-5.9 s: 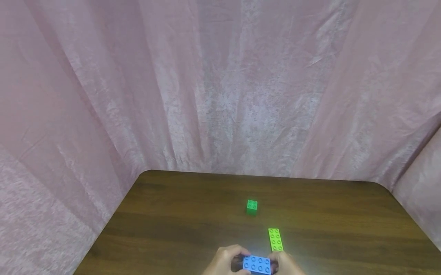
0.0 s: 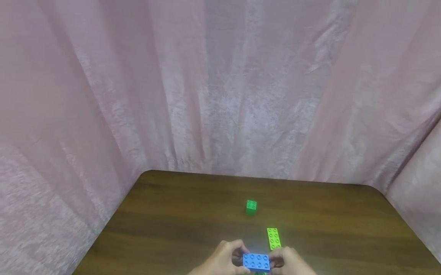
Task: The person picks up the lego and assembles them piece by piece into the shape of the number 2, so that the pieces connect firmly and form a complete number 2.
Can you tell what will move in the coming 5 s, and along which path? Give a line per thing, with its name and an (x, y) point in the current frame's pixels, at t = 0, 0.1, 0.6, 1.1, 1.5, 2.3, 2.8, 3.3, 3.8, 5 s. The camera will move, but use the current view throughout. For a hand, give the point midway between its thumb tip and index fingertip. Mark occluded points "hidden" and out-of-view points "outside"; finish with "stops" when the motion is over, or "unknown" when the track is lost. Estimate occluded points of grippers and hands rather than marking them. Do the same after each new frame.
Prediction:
right hand: (264, 268) (265, 260) (265, 223) (260, 210) (258, 205) (253, 204) stops

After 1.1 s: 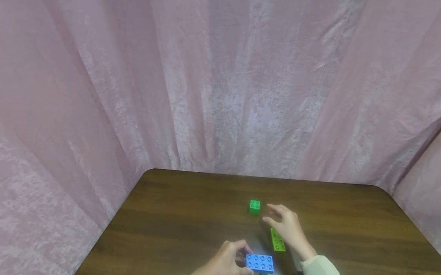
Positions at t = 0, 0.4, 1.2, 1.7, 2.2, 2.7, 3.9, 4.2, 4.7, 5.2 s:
right hand: (263, 210) (262, 205) (257, 204) (256, 205) (255, 204) (256, 203) (255, 203) (256, 204) (258, 206) (258, 210)

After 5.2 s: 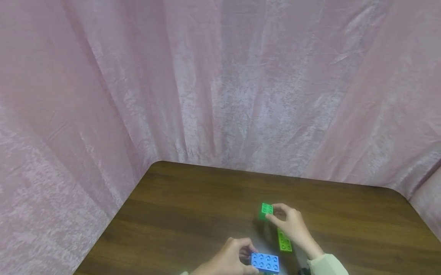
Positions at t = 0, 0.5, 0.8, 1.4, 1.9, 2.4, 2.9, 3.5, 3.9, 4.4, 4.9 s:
small green square lego brick: (266, 210) (268, 216) (270, 218) (275, 225) (275, 229) (275, 237) (276, 245) (277, 251) (277, 254) stops
right hand: (266, 209) (267, 215) (270, 218) (274, 225) (274, 228) (274, 236) (275, 244) (277, 250) (276, 252) stops

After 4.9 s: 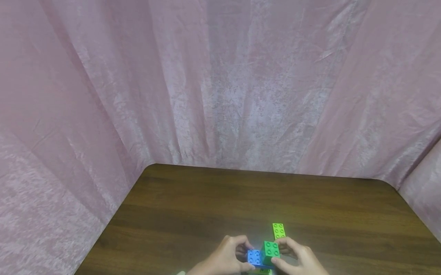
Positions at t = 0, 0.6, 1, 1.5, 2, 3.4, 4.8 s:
right hand: (270, 250) (267, 255) (267, 255) (266, 255) (265, 258) (266, 260) (274, 248)

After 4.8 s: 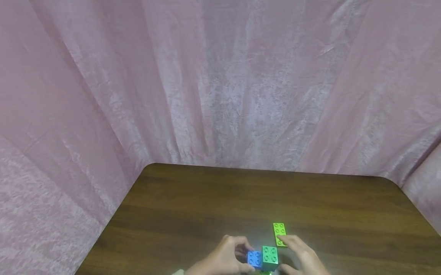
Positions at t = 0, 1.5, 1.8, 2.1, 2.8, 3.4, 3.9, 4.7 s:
right hand: (274, 250) (289, 252) (287, 250) (285, 249) (281, 239) (277, 231) (278, 232) (276, 235)

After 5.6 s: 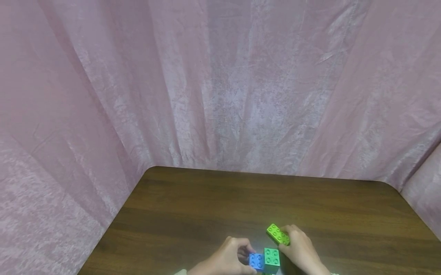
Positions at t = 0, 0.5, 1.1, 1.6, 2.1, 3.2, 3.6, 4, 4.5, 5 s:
lime green 2x4 lego brick: (278, 235) (275, 234) (272, 232) (273, 229) (271, 229) (262, 241) (262, 243) (262, 247) stops
right hand: (278, 237) (274, 237) (271, 235) (272, 232) (270, 232) (262, 243) (261, 245) (261, 250) stops

